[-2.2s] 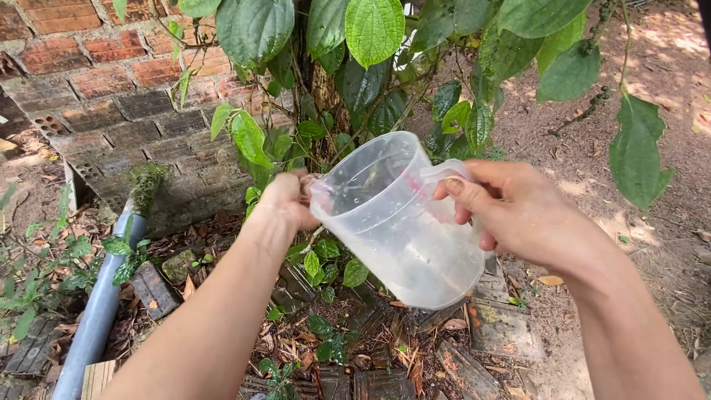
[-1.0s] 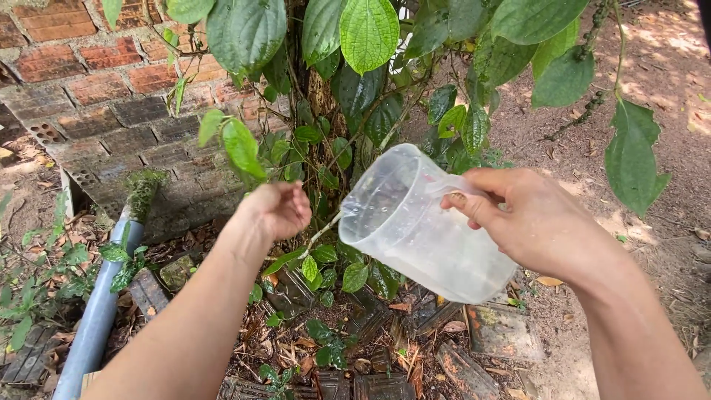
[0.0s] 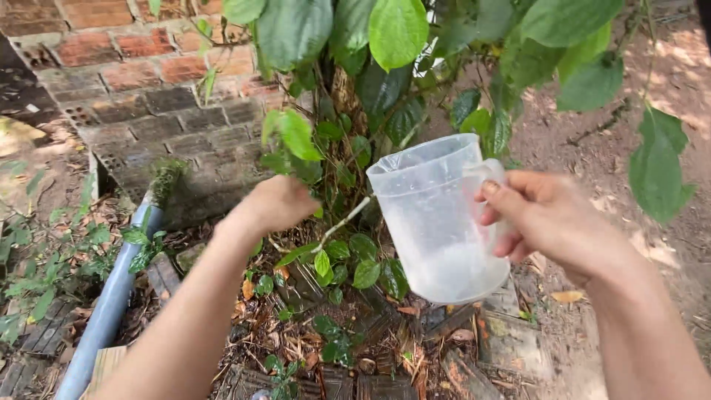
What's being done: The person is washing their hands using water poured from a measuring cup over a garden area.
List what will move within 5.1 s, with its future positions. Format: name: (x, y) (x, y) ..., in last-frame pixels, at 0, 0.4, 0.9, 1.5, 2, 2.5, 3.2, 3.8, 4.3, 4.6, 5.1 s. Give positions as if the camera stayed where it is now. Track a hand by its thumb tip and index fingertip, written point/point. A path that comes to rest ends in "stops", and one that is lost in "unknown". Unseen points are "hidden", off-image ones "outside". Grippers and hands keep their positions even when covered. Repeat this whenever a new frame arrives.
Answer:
clear plastic measuring jug: (438, 220) (364, 212) (297, 190) (284, 195) (303, 197) (296, 191) (297, 186) (290, 182) (308, 176) (263, 162) (369, 217)
left hand: (324, 198)/(313, 201) (386, 155)/(394, 186) (305, 109)/(275, 171) (297, 135)/(276, 168) (306, 128)/(292, 156) (323, 130)/(311, 158) (326, 124)/(310, 150) (313, 112)/(315, 133) (277, 101)/(279, 118) (268, 83)/(293, 110) (412, 164)/(401, 203)
right hand: (486, 194)/(477, 209) (378, 209)/(362, 196) (424, 172)/(410, 174) (404, 170)/(419, 177) (389, 161)/(391, 146) (397, 181)/(403, 186) (390, 176)/(379, 174) (401, 177)/(396, 177) (407, 119)/(395, 120) (387, 134)/(394, 112) (380, 204)/(378, 212)

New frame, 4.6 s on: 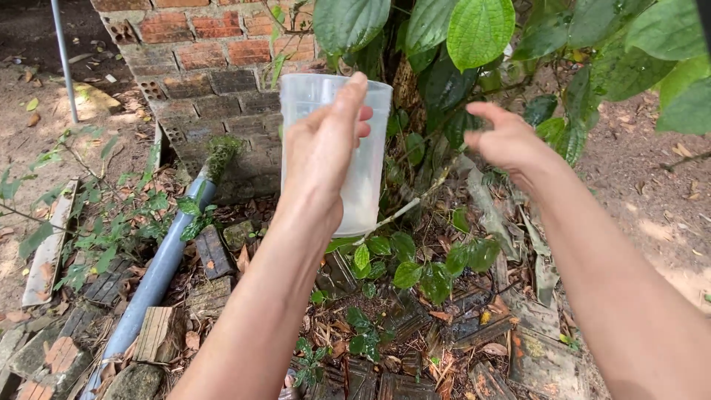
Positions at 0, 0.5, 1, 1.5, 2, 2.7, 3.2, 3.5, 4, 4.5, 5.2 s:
clear plastic measuring jug: (336, 156) (431, 225) (509, 279) (518, 286) (565, 244) (523, 248) (543, 249) (525, 243) (558, 234) (546, 240) (513, 245)
left hand: (359, 78)/(369, 105) (494, 177)/(470, 215) (441, 143)/(449, 157) (386, 225)/(390, 226) (380, 106)/(383, 97) (420, 180)/(416, 183) (398, 156)/(403, 154) (416, 167)/(417, 168) (408, 105)/(404, 94) unknown
right hand: (456, 140)/(464, 116) (441, 212)/(436, 219) (554, 280)/(549, 298) (555, 252)/(537, 257) (664, 228)/(638, 236) (581, 225)/(565, 244) (582, 227)/(570, 244) (580, 215)/(573, 243) (640, 217)/(616, 224) (629, 228)/(605, 233) (566, 223)/(567, 254)

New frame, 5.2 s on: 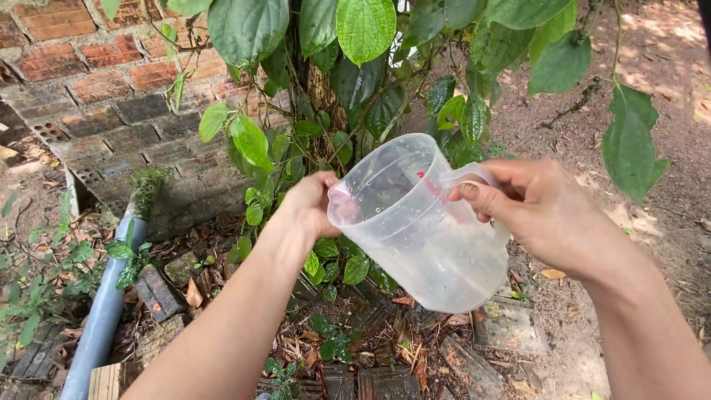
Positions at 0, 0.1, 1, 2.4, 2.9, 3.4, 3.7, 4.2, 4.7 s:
clear plastic measuring jug: (422, 224) (422, 220) (439, 215) (384, 228) (305, 213) (276, 197) (258, 162) (261, 158) (291, 153)
left hand: (339, 177)/(328, 184) (334, 162)/(320, 167) (312, 149)/(302, 152) (428, 189)/(420, 219) (304, 143)/(312, 184) (281, 131)/(277, 162) (281, 110)/(262, 142) (285, 96)/(250, 124) (305, 90)/(274, 116)
right hand: (461, 194)/(468, 222) (472, 193)/(469, 212) (493, 188)/(479, 190) (392, 226)/(379, 222) (456, 189)/(438, 192) (378, 165)/(396, 181) (379, 176)/(382, 178) (387, 153)/(395, 160) (381, 151)/(381, 150)

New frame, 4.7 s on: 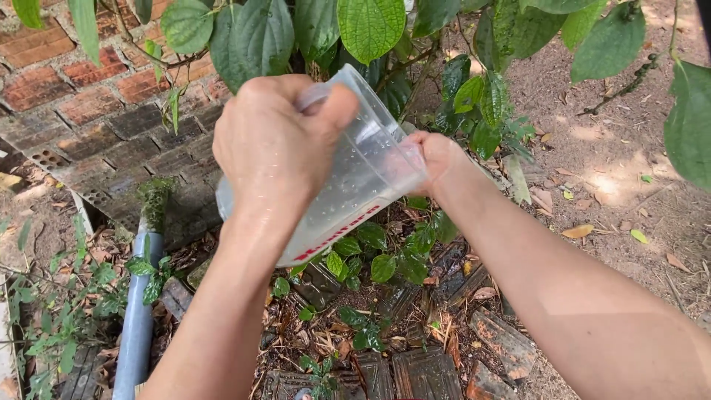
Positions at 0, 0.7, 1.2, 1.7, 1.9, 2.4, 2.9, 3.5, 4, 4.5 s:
clear plastic measuring jug: (325, 170) (329, 171) (349, 157) (369, 153) (369, 152) (352, 164) (346, 162) (332, 143) (279, 157) (362, 224)
left hand: (332, 96)/(305, 134) (352, 105)/(325, 137) (358, 88)/(340, 126) (339, 80)/(323, 120) (350, 89)/(348, 121) (333, 95)/(330, 126) (379, 108)/(369, 134) (280, 60)/(282, 97) (215, 84)/(224, 113) (334, 137)/(355, 180)
right hand: (406, 143)/(407, 142) (405, 154)/(407, 147) (425, 159)/(439, 165) (446, 139)/(445, 134) (429, 132)/(419, 129) (432, 145)/(439, 149) (421, 146)/(413, 141) (452, 95)/(442, 80) (424, 174)/(414, 138) (437, 160)/(422, 153)

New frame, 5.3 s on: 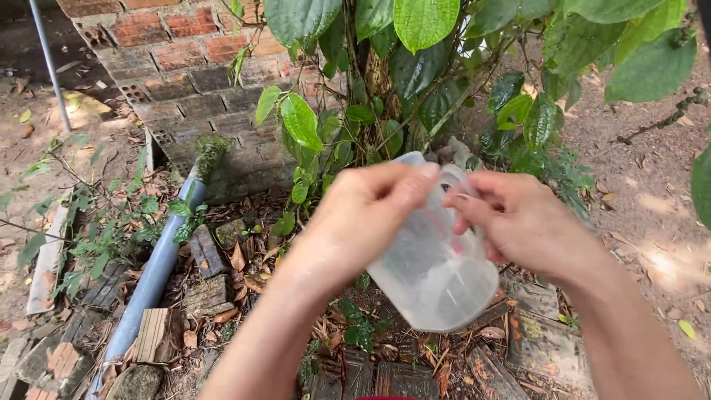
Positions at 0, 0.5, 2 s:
clear plastic measuring jug: (428, 244) (443, 220) (438, 197)
left hand: (428, 165)/(439, 199) (345, 189)/(344, 192) (357, 140)/(356, 145)
right hand: (456, 207)/(445, 219) (476, 190)/(452, 177) (527, 156)/(512, 159)

